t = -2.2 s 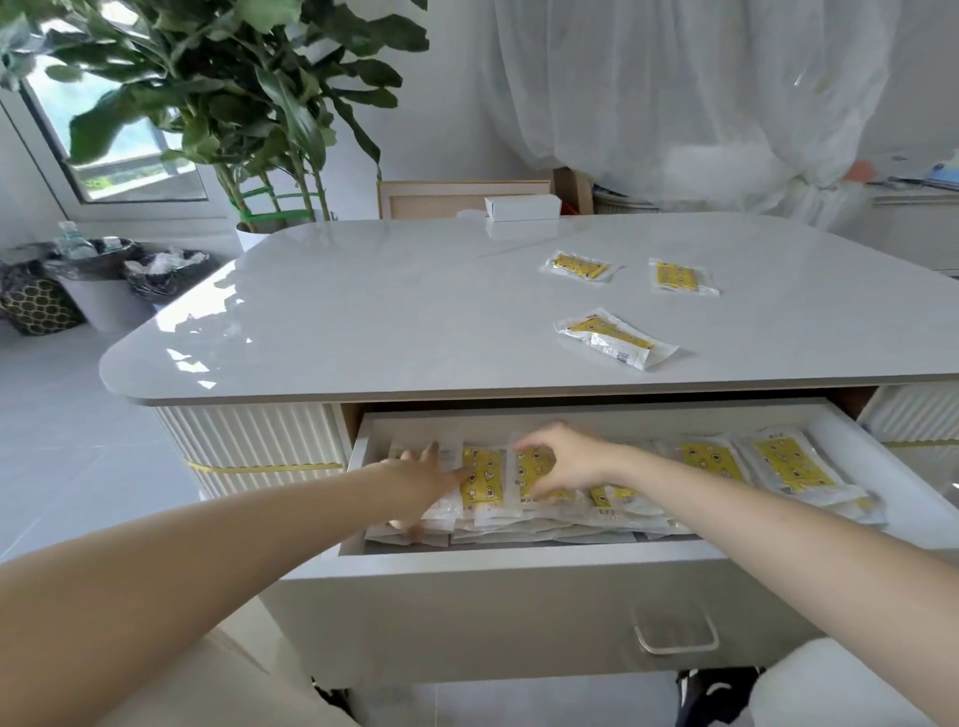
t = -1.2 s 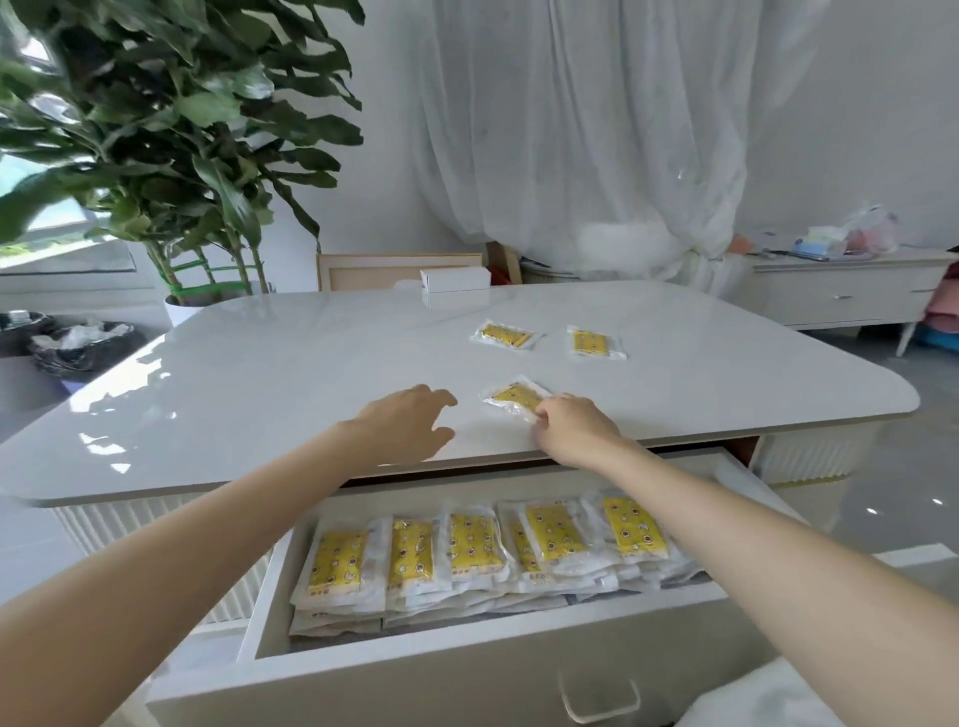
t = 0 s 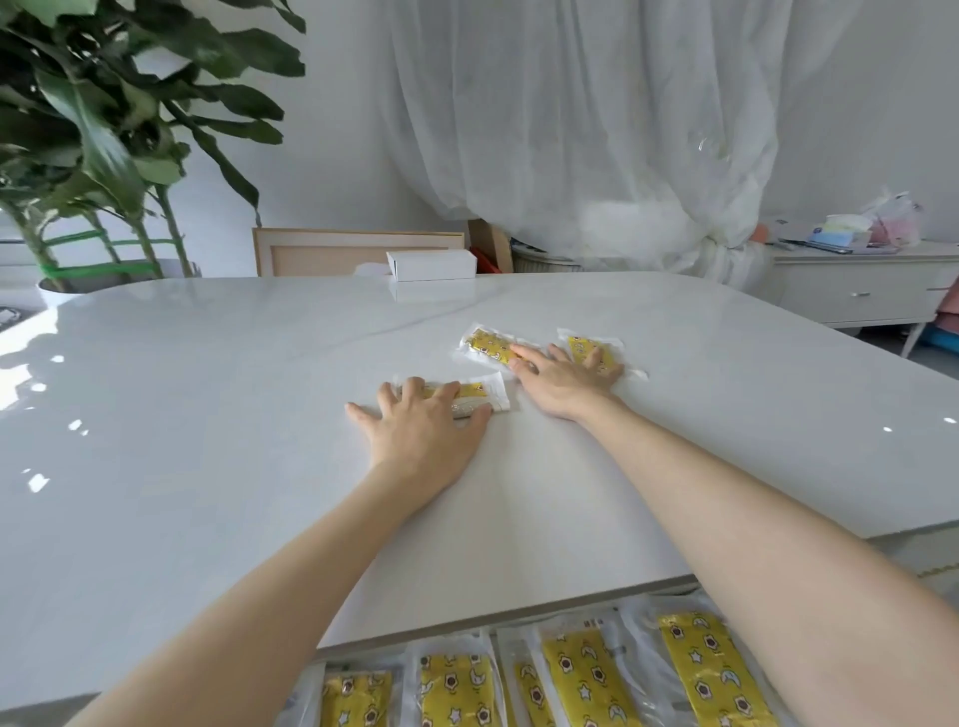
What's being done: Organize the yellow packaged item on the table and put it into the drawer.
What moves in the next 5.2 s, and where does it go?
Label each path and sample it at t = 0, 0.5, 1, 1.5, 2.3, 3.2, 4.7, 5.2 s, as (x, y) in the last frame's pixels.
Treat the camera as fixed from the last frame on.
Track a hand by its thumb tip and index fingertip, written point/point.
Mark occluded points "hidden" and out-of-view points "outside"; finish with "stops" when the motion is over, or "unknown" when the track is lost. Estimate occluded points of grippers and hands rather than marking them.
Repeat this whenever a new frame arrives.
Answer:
yellow packet in clear wrapper: (457, 394) (340, 456) (250, 539) (277, 528) (320, 464) (297, 473) outside outside
yellow packet in clear wrapper: (494, 348) (464, 423) (400, 566) (417, 549) (342, 440) (311, 482) outside outside
yellow packet in clear wrapper: (593, 354) (556, 384) hidden hidden hidden (492, 476) (684, 709) (693, 706)
left hand: (480, 402)/(458, 384) (351, 459)/(331, 447) (226, 531)/(213, 542) (319, 568)/(218, 479) (323, 505)/(335, 478) (318, 488)/(293, 473) outside outside
right hand: (519, 355)/(519, 342) (481, 439)/(490, 400) (428, 525)/(451, 503) (404, 566)/(458, 507) (358, 437)/(375, 421) (516, 461)/(511, 513) (707, 719)/outside (662, 665)/(651, 631)

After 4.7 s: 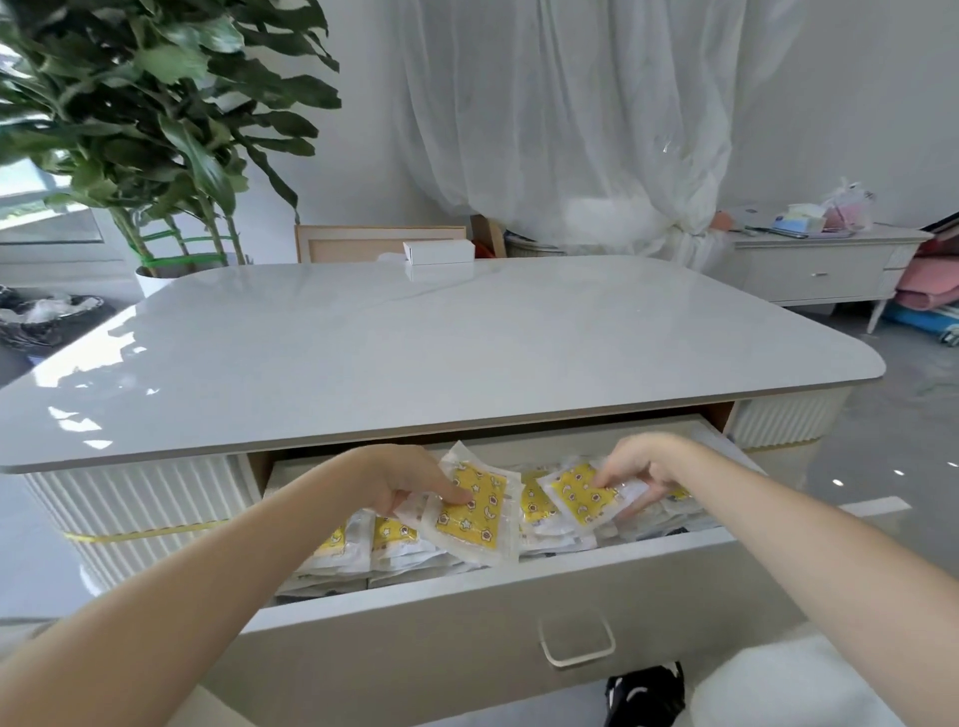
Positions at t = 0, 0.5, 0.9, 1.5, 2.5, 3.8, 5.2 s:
yellow packet in clear wrapper: (457, 510) (460, 505) (438, 479) (373, 510) (393, 516) hidden hidden
yellow packet in clear wrapper: (475, 505) (476, 500) (470, 474) (503, 491) (497, 500) (497, 500) hidden
white drawer with handle: (539, 585) (539, 585) (539, 585) (539, 585) (539, 585) (539, 585) (491, 480)
left hand: (471, 504)/(468, 503) (479, 502)/(463, 504) (465, 474)/(458, 489) (352, 513)/(341, 484) (410, 536)/(415, 491) (434, 482)/(450, 464) (351, 491)/(377, 411)
right hand: (596, 494)/(601, 500) (570, 464)/(571, 459) (480, 485)/(485, 488) (530, 495)/(534, 490) (465, 548)/(467, 482) (528, 484)/(508, 459) (500, 472)/(511, 413)

